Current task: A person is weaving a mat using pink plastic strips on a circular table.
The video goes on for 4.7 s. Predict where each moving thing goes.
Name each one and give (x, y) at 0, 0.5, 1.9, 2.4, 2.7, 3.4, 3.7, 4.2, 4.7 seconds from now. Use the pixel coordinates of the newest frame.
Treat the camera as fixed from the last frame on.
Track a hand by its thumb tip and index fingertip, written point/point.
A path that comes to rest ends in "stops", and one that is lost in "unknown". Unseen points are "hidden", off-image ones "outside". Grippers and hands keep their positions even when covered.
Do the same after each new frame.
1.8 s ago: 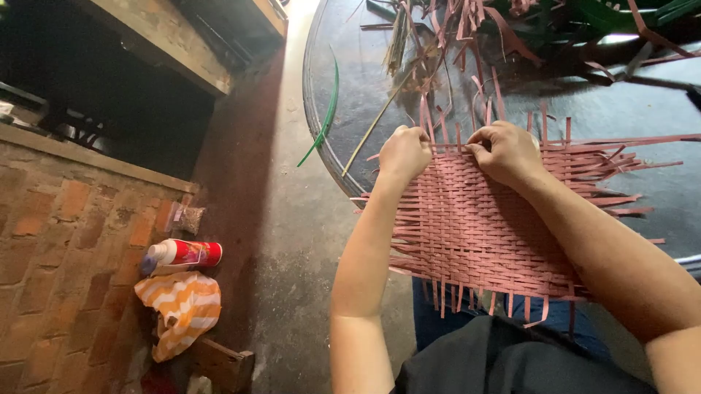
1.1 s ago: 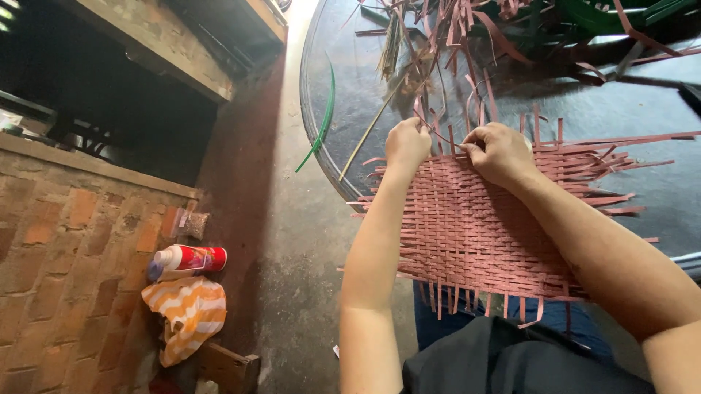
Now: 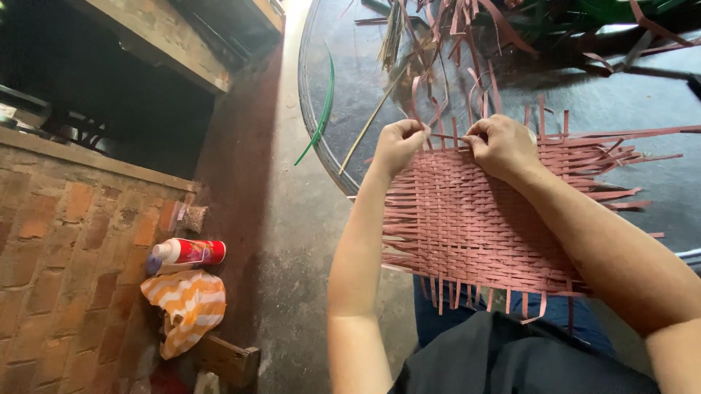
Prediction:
pink plastic strip: (551, 136) (546, 137) (544, 137) (544, 136) (544, 137) (542, 135) (553, 134) (530, 126) (503, 130)
left hand: (426, 140)/(431, 135) (401, 136)/(406, 131) (413, 132)/(399, 116) (418, 133)/(404, 143) (406, 128)/(397, 118) (406, 147)/(407, 145) (406, 152)/(411, 149) (388, 148)/(390, 148) (368, 149)/(372, 150)

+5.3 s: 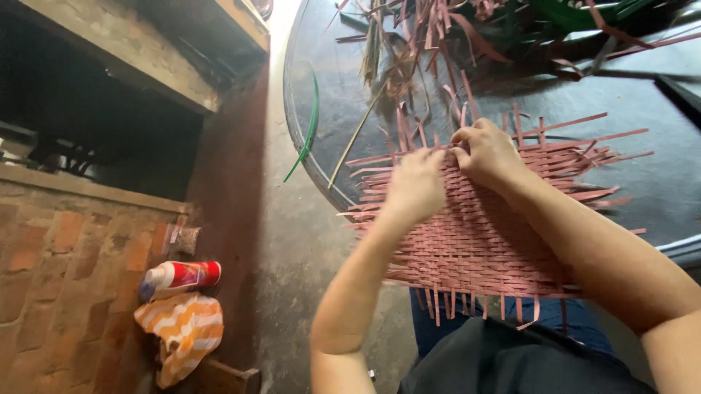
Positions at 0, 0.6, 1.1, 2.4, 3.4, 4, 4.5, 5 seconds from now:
pink woven mat: (482, 222) (487, 214) (491, 200) (490, 200) (491, 200) (482, 205) stops
pink plastic strip: (480, 142) (474, 139) (470, 128) (473, 129) (474, 132) hidden hidden hidden
left hand: (437, 177)/(442, 154) (470, 175)/(451, 146) (470, 158)/(445, 130) (463, 149)/(457, 137) (459, 147)/(457, 142) (377, 157)/(383, 159) (386, 162)/(391, 163) (378, 164)/(373, 164)
right hand: (453, 151)/(454, 143) (480, 188)/(498, 133) (476, 174)/(490, 119) (475, 169)/(488, 126) (474, 173)/(491, 131) (472, 183)/(487, 129) stops

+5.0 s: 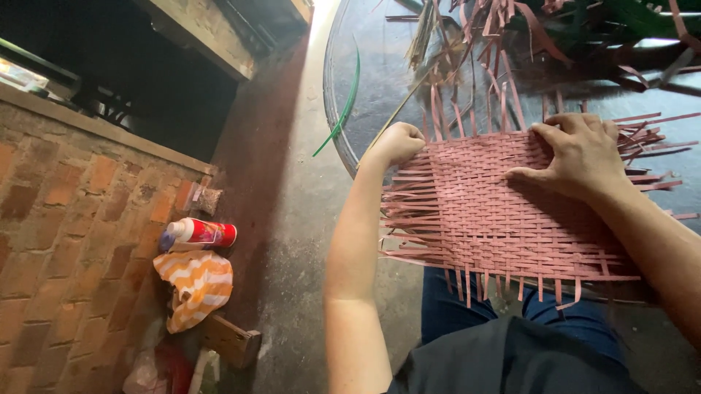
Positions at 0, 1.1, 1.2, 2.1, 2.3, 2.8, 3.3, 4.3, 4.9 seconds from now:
left hand: (413, 148)/(409, 147) (424, 145)/(423, 155) (422, 142)/(422, 153) (520, 169)/(506, 140) (521, 168)/(506, 138) (519, 168)/(512, 141) (514, 171)/(508, 142) (508, 161)/(471, 137) (508, 160)/(471, 140)
right hand: (509, 177)/(533, 127) (509, 178)/(538, 124) (510, 177)/(538, 125) (626, 121)/(618, 124) (616, 119)/(609, 125) (612, 121)/(607, 124) (542, 132)/(532, 130) (513, 166)/(534, 129) (512, 167)/(533, 134)

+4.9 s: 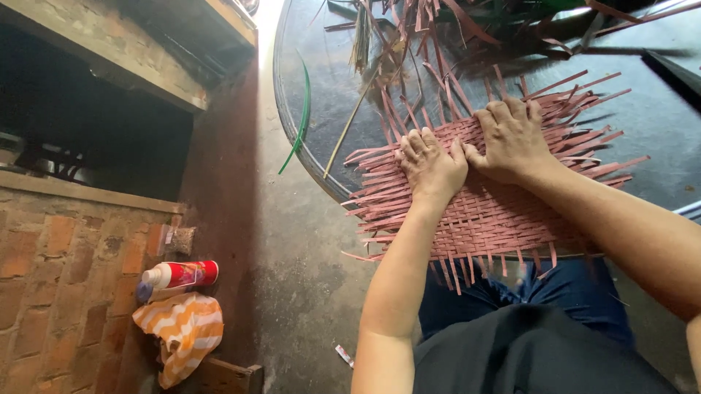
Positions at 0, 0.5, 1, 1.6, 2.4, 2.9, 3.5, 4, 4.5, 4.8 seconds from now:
pink woven mat: (475, 190) (474, 188) (482, 186) (480, 183) (472, 184) (488, 178) (481, 182) (480, 182) (481, 182) (485, 182)
bunch of loose pink strips: (421, 15) (421, 15) (421, 15) (421, 15) (421, 15) (421, 15) (421, 15) outside outside outside
left hand: (461, 144)/(424, 131) (460, 143)/(438, 122) (463, 142)/(452, 121) (456, 143)/(446, 124) (423, 164)/(405, 146) (482, 46)/(480, 50) outside outside outside outside

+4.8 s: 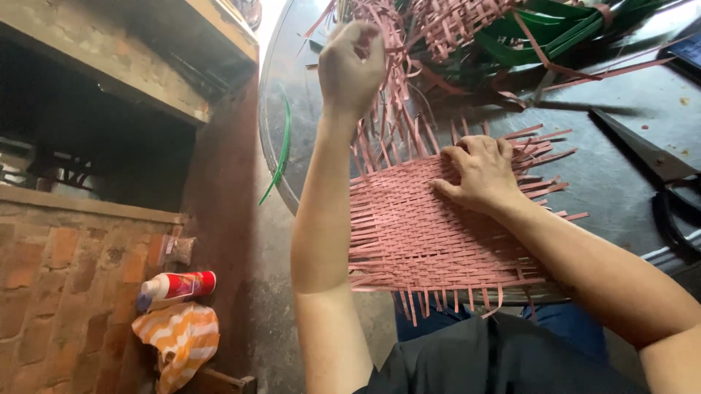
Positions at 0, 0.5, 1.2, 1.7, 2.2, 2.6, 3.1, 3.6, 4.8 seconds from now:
pink woven mat: (444, 222) (444, 219) (449, 220) (448, 223) (442, 225) (442, 225) (456, 221) (438, 232) (436, 244)
long bent pink plastic strip: (547, 63) (547, 63) (547, 63) (554, 53) (598, 108) (572, 185) (499, 144) (593, 83) (525, 163)
left hand: (376, 41)/(384, 39) (515, 91)/(488, 99) (507, 82)/(493, 82) (525, 23)/(547, 44) (613, 100)/(610, 109) (473, 171)/(485, 161) (412, 180)/(417, 172) (461, 216)/(449, 181) (484, 204)/(463, 166)
right hand: (433, 186)/(445, 154) (436, 182)/(447, 150) (450, 184)/(458, 156) (443, 180)/(457, 141) (439, 189)/(447, 150) (439, 177)/(446, 153) (465, 169)/(463, 150) (619, 108)/(593, 115) (488, 195)/(479, 169)

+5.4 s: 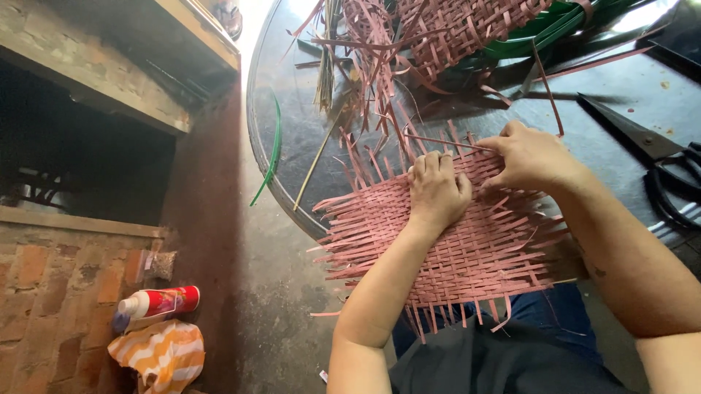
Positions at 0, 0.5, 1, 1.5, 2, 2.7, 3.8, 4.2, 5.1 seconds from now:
pink woven mat: (440, 234) (441, 232) (442, 232) (440, 234) (441, 236) (442, 233) (443, 238) (435, 240) (456, 242)
long bent pink plastic strip: (526, 148) (526, 147) (537, 102) (520, 127) (514, 129) (499, 140) (495, 143) (494, 149) (506, 157)
left hand: (461, 177)/(449, 160) (461, 176)/(456, 167) (462, 171)/(452, 157) (466, 145)/(462, 135) (453, 150)/(470, 140) (435, 154)/(445, 153) (444, 157)/(444, 159) (405, 163)/(406, 162) (426, 176)/(428, 164)
right hand: (481, 190)/(476, 142) (478, 191)/(480, 149) (531, 101)/(516, 110) (507, 128)/(496, 127) (499, 132)/(487, 132) (485, 145)/(478, 147) (478, 148)/(475, 153) (482, 151)/(475, 159) (516, 130)/(517, 119)

